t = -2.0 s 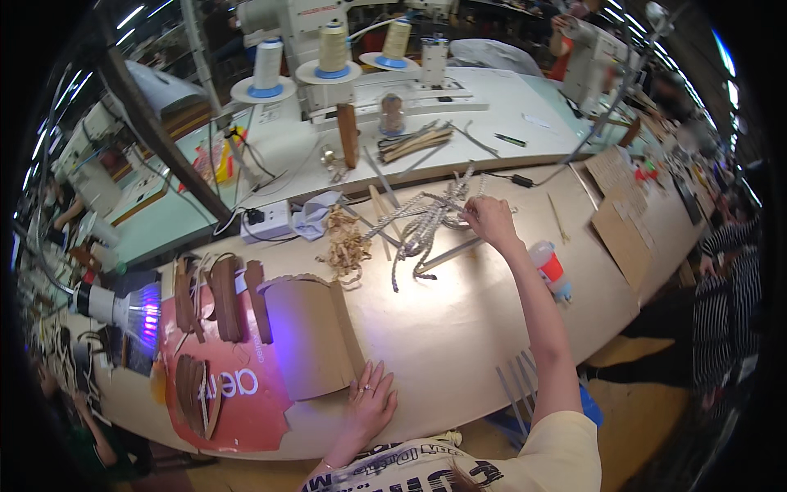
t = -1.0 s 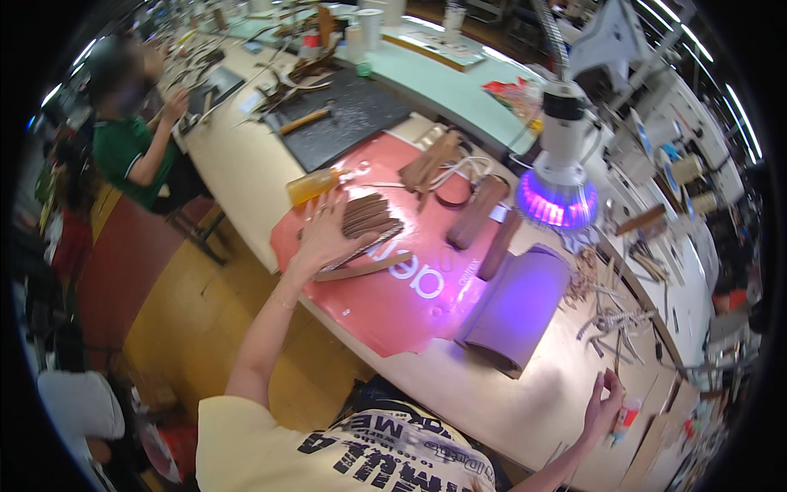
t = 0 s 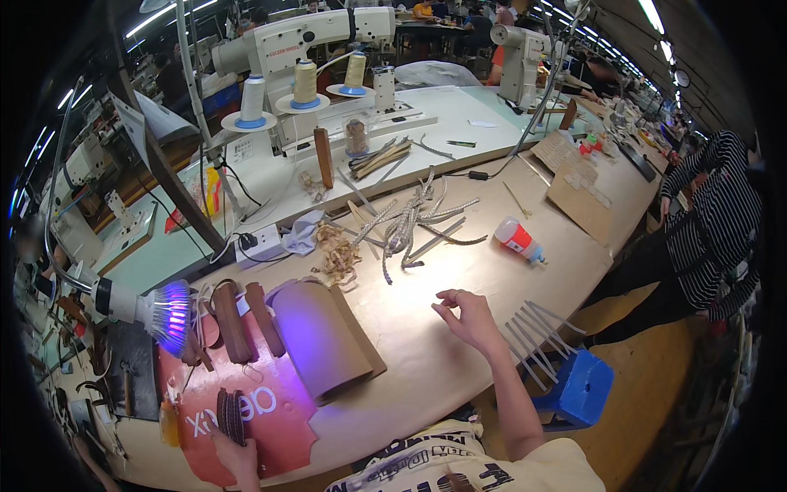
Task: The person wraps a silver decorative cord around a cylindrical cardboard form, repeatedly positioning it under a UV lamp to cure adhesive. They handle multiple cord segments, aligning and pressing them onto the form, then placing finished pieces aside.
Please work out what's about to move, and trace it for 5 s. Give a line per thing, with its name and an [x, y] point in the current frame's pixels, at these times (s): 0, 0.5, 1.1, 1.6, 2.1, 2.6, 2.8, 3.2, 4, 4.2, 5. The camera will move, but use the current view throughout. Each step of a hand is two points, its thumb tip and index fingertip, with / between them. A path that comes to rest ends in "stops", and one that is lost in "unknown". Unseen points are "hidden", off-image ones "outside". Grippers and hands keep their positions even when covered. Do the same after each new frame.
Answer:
bundle of brown leather strips: [231, 416] [247, 446] [484, 297] [607, 233] [627, 210] [629, 197] [635, 200] [648, 189] hidden hidden hidden
pile of silver braided cords: [412, 221] [412, 221] [412, 221] [412, 221] [412, 221] [412, 221] [412, 221] [412, 221] [433, 218] stops
left hand: [244, 443]/[201, 413] [255, 454]/[247, 432] [474, 331]/[458, 281] [537, 314]/[545, 251] [376, 420]/[375, 407] [377, 414]/[373, 400] [379, 423]/[375, 409] [385, 423]/[381, 410] [397, 414]/[397, 404] [415, 407]/[415, 395] outside/[370, 474]
right hand: [437, 306]/[440, 297] [395, 356]/[389, 346] [487, 287]/[453, 283] [610, 213]/[599, 211] [638, 201]/[633, 199] [642, 195]/[638, 194] [651, 196]/[643, 193] [564, 174]/[561, 176] [451, 220]/[449, 209] [461, 210]/[459, 202] [480, 258]/[488, 243]

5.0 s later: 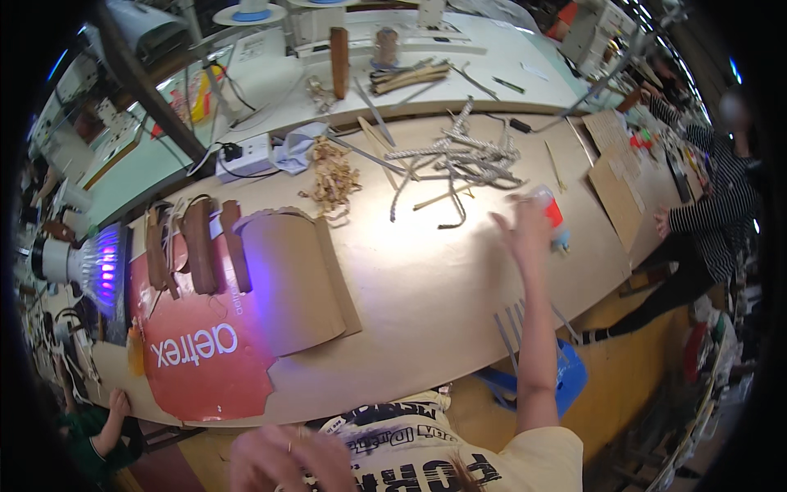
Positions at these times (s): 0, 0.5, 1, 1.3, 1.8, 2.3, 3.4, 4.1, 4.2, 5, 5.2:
glue bottle with red label: [551, 215] [397, 301] [122, 385] [114, 377] [111, 394] hidden hidden hidden hidden hidden hidden
curved silver braided cord: hidden hidden hidden hidden hidden [504, 164] [497, 222] stops
silver braided cord: hidden hidden hidden hidden hidden hidden [498, 158] [511, 144] [468, 223] [412, 297] [418, 299]
left hand: outside [353, 404]/[326, 344] [133, 384]/[126, 383] [120, 375]/[110, 368] [120, 405]/[108, 411] [401, 380]/[406, 365] [513, 352]/[661, 399] [367, 363]/[384, 341] [364, 347]/[374, 322] [390, 255]/[400, 252] [397, 255]/[409, 260]
right hand: [499, 221]/[513, 207] [394, 328]/[388, 283] [386, 308]/[379, 274] [514, 257]/[523, 242] [466, 200]/[482, 194] [505, 171]/[508, 169] [507, 133]/[512, 137] [512, 124]/[501, 131] [462, 179]/[451, 189] [431, 333]/[427, 353] [438, 335]/[433, 352]

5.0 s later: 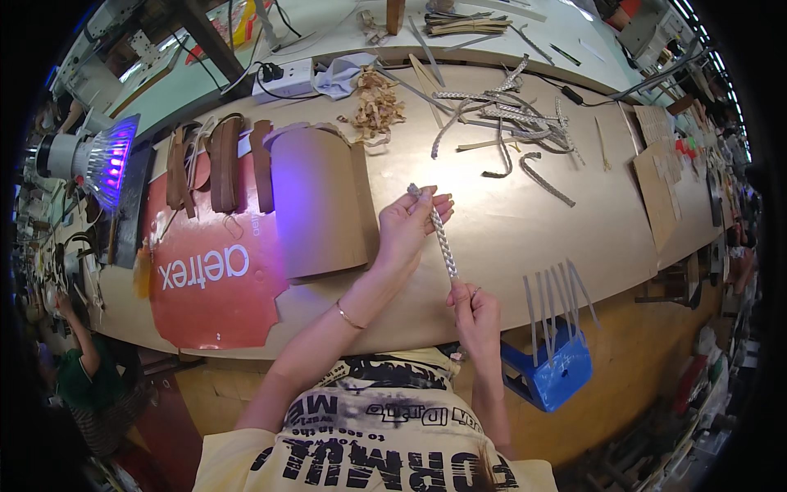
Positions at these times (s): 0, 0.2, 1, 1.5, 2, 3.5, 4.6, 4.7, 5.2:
silver braided cord: [443, 240] [448, 245] [448, 235] [444, 248] [448, 251] [462, 262] [446, 277] [447, 274] [449, 270]
thin gray tape strip: [531, 317] [531, 317] [531, 317] [531, 317] [531, 304] [527, 305] [489, 300] [476, 277] [495, 275]
left hand: [427, 191]/[437, 192] [432, 195]/[444, 204] [428, 163]/[442, 177] [438, 227]/[436, 194] [444, 283]/[450, 237] [456, 292]/[467, 251] [419, 312]/[436, 280] [425, 311]/[441, 276] [437, 307]/[449, 270]
right hand: [456, 281]/[448, 303] [463, 286]/[453, 305] [461, 292]/[468, 282] [465, 289]/[471, 283] [532, 304]/[533, 308] [522, 306]/[532, 309] [490, 297]/[488, 297] [476, 279]/[469, 286] [497, 276]/[487, 281]

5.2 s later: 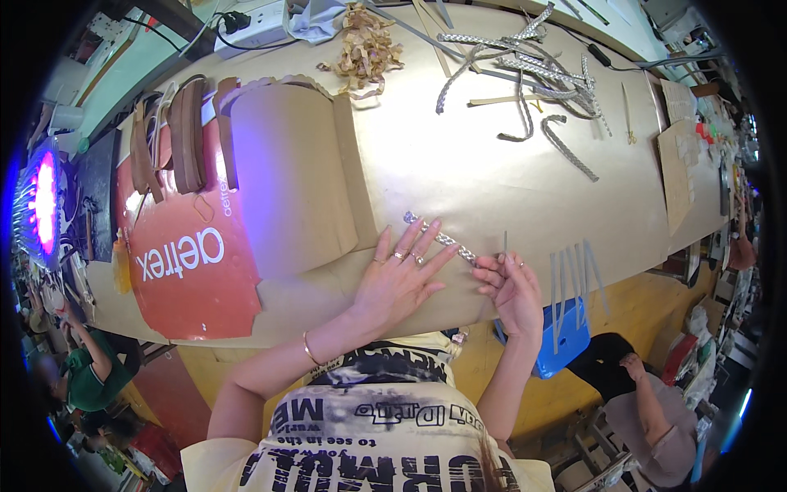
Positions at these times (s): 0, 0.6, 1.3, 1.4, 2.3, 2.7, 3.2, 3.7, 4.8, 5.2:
thin gray tape strip: [505, 253] [457, 244] [433, 231] [432, 230] [433, 232] [434, 232] [436, 238] [435, 237] [447, 247] [447, 247]
left hand: [438, 286]/[453, 245] [424, 290]/[424, 251] [397, 272]/[404, 224] [397, 273]/[405, 225] [403, 270]/[412, 219] [393, 266]/[410, 218] [389, 262]/[407, 216] [389, 264]/[407, 218] [410, 265]/[427, 229] [398, 267]/[435, 240]
right hand: [508, 255]/[496, 259] [457, 242]/[453, 248] [431, 227]/[434, 241] [431, 226]/[434, 241] [431, 227]/[434, 240] [434, 230]/[435, 243] [443, 238]/[446, 251] [442, 237]/[444, 250] [460, 251]/[466, 267] [460, 253]/[464, 265]

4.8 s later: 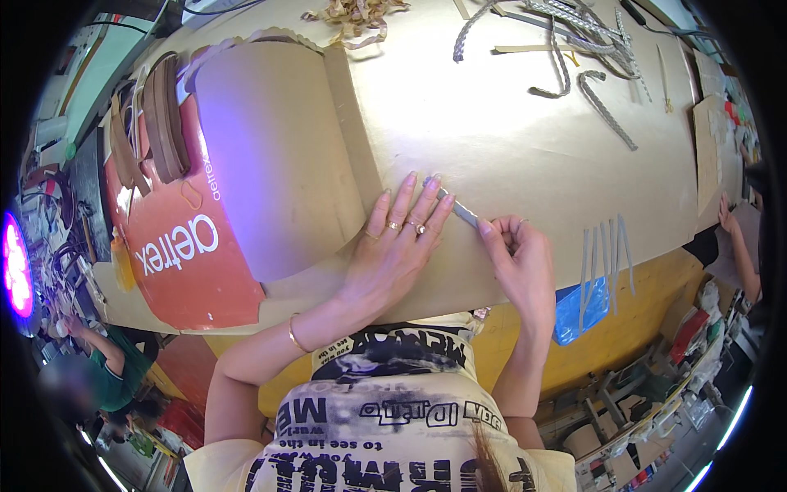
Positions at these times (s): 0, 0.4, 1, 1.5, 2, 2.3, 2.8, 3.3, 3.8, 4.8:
silver braided cord: [475, 220] [475, 220] [459, 204] stops
thin gray tape strip: [470, 218] [469, 217] [453, 198] [463, 205] stops
left hand: [428, 238]/[446, 197] [414, 240]/[455, 209] [410, 229]/[443, 191] [416, 228]/[450, 187] [418, 231]/[457, 194] [419, 232]/[468, 202] [416, 232]/[471, 207] [420, 248]/[450, 217] [430, 249]/[470, 227] [448, 260]/[473, 230]
right hand: [485, 223]/[490, 240] [485, 225]/[488, 238] [464, 207]/[467, 223] [480, 220]/[478, 238] [480, 219]/[479, 235] [478, 218]/[479, 236] [496, 242]/[495, 258] [493, 238]/[497, 261] [488, 233]/[494, 258] [498, 240]/[503, 255]

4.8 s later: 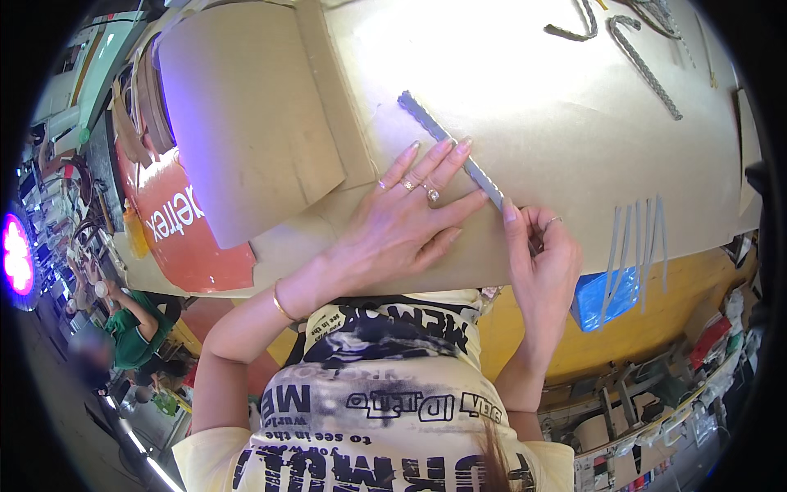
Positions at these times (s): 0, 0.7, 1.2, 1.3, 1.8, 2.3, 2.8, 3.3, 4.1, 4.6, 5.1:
silver braided cord: [470, 166] [468, 163] [469, 164] [469, 165] [470, 165] [464, 141] [467, 139] [468, 140] [467, 141] [470, 145] [472, 147]
thin gray tape strip: [470, 167] [468, 165] [469, 166] [469, 166] [469, 166] [464, 141] [467, 139] [468, 140] [467, 141] [470, 145] [472, 147]
left hand: [451, 229]/[481, 195] [449, 232]/[481, 198] [451, 240]/[483, 188] [456, 243]/[487, 193] [465, 244]/[496, 198] [471, 260]/[497, 208] [474, 262]/[504, 205] [467, 261]/[502, 206] [474, 284]/[495, 189] [470, 283]/[498, 199] [470, 283]/[504, 207]
right hand: [510, 209]/[517, 228] [508, 207]/[518, 225] [508, 205]/[517, 225] [508, 204]/[516, 224] [523, 218]/[524, 239] [510, 198]/[511, 225] [521, 185]/[517, 208] [516, 206]/[518, 223] [513, 207]/[515, 226] [529, 232]/[528, 242] [519, 230]/[522, 240]

